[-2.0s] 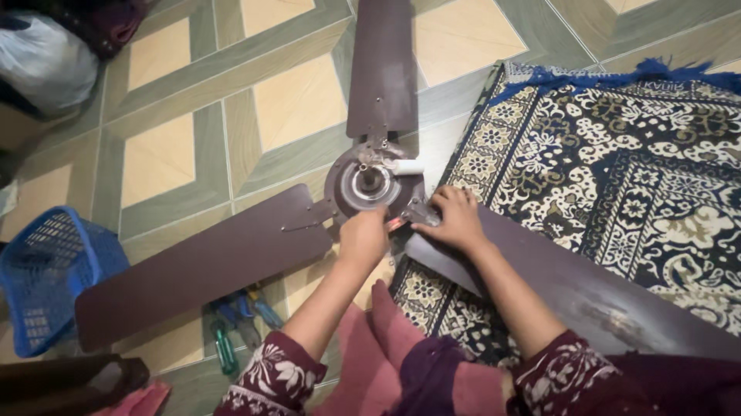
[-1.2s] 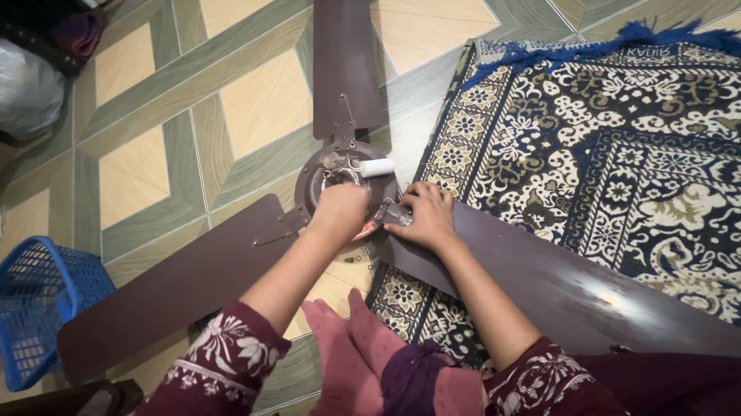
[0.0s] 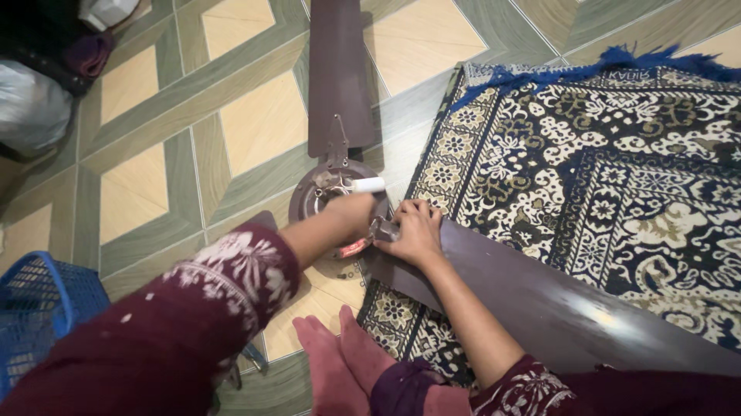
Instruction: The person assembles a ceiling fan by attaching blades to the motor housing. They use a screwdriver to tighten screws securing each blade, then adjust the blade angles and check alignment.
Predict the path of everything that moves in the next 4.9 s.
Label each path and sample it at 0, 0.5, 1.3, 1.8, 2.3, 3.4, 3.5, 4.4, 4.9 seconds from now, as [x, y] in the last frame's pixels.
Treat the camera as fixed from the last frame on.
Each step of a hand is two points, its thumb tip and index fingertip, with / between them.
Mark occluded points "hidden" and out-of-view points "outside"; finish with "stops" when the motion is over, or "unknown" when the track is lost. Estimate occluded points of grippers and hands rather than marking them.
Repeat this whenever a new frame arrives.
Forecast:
black-handled screwdriver: [376, 216] [375, 217] [373, 218] hidden hidden [367, 218] [371, 217] [365, 213] [360, 213]
left hand: [366, 230]/[366, 222] [351, 223]/[350, 221] [362, 231]/[359, 223] [363, 229]/[358, 218] [365, 235]/[356, 225] [355, 220]/[354, 209] [356, 219]/[357, 216] [357, 208]/[356, 185] [353, 210]/[350, 193]

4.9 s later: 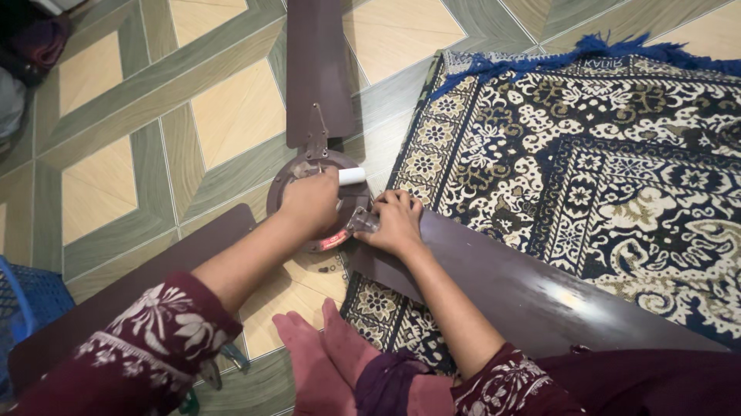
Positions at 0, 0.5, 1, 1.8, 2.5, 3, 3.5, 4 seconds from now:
black-handled screwdriver: [342, 202] [348, 206] [354, 205] [358, 206] [359, 205] [362, 207] [362, 207] [356, 205]
left hand: [333, 199]/[330, 182] [331, 206]/[336, 193] [338, 203]/[342, 192] [341, 205]/[345, 194] [340, 210]/[346, 195] [342, 218]/[349, 201] [340, 225]/[348, 198] [353, 200]/[339, 184]

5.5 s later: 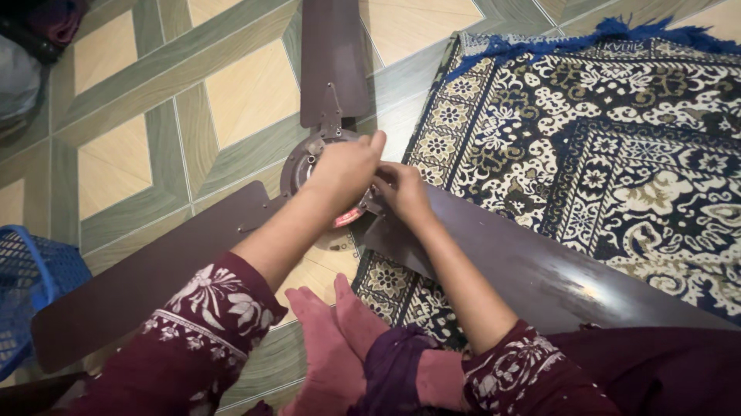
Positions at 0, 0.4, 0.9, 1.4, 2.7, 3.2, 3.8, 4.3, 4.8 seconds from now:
black-handled screwdriver: [376, 173] [375, 175] [376, 178] [372, 175] [371, 171] [366, 171] [368, 174] [372, 174] [336, 172]
left hand: [372, 168]/[372, 147] [369, 166]/[363, 149] [373, 168]/[360, 151] [369, 168]/[365, 150] [363, 170]/[359, 140] [358, 165]/[351, 149] [359, 165]/[354, 154] [364, 166]/[352, 152] [325, 159]/[314, 162]
right hand: [375, 181]/[374, 165] [384, 190]/[377, 172] [371, 189]/[371, 165] [368, 181]/[369, 165] [369, 179]/[367, 164] [367, 184]/[367, 168] [368, 180]/[366, 171] [367, 180]/[364, 163] [382, 167]/[380, 151]

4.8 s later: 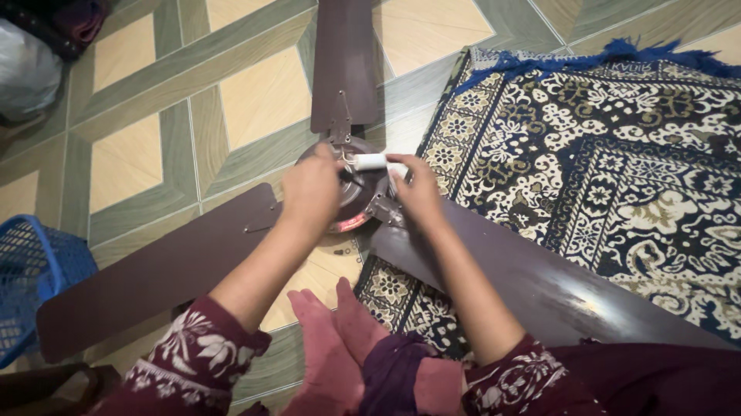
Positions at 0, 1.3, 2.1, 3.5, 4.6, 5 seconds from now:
black-handled screwdriver: [345, 176] [292, 294] [277, 308] [293, 291] [349, 210] [351, 207]
left hand: [335, 162]/[325, 165] [266, 297]/[249, 288] [329, 252]/[329, 238] [286, 285]/[277, 281] [345, 213]/[343, 216] [346, 212]/[340, 216]
right hand: [391, 173]/[389, 157] [376, 242]/[403, 190] [407, 204]/[436, 180] [386, 215]/[383, 198] [372, 241]/[387, 180] [369, 242]/[387, 181]

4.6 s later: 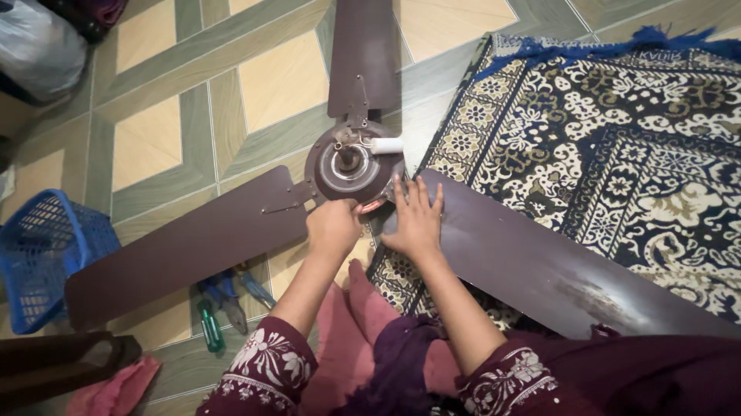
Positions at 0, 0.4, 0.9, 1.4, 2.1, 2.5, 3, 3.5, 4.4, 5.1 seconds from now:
black-handled screwdriver: [364, 206] [366, 203] hidden hidden hidden hidden [399, 179] [391, 179] [378, 179] [390, 174]
left hand: [359, 209]/[356, 211] [360, 207]/[354, 211] [386, 196]/[388, 190] [380, 194]/[376, 182] [372, 187]/[370, 184] [370, 179]/[368, 177] [375, 195]/[378, 186] [372, 181]/[374, 175] [374, 175]/[362, 168] [398, 155]/[377, 143]
right hand: [384, 236]/[400, 176] [382, 237]/[399, 177] [379, 237]/[393, 193] [383, 239]/[395, 182] [378, 239]/[394, 182] [380, 240]/[394, 182] [381, 238]/[392, 188] [379, 237]/[394, 180] stops

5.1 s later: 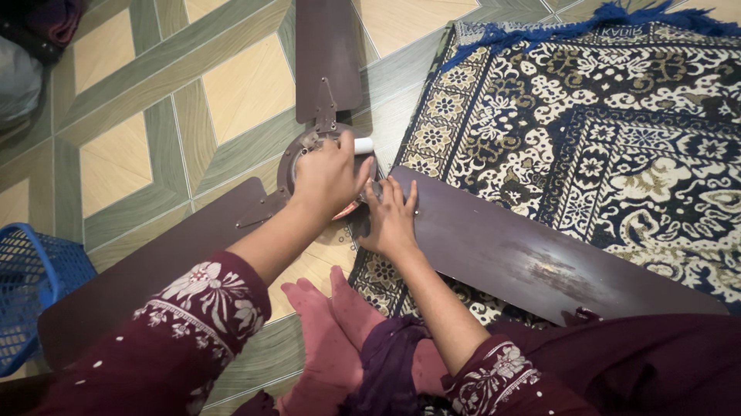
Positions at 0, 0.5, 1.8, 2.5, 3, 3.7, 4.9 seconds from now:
black-handled screwdriver: [358, 180] [347, 186] [350, 186] [354, 187] [354, 187] [352, 189] [295, 262]
left hand: [366, 160]/[344, 149] [339, 186]/[344, 166] [349, 173]/[334, 161] [356, 176]/[337, 161] [359, 169]/[336, 167] [361, 183]/[340, 160] [356, 208]/[353, 198]

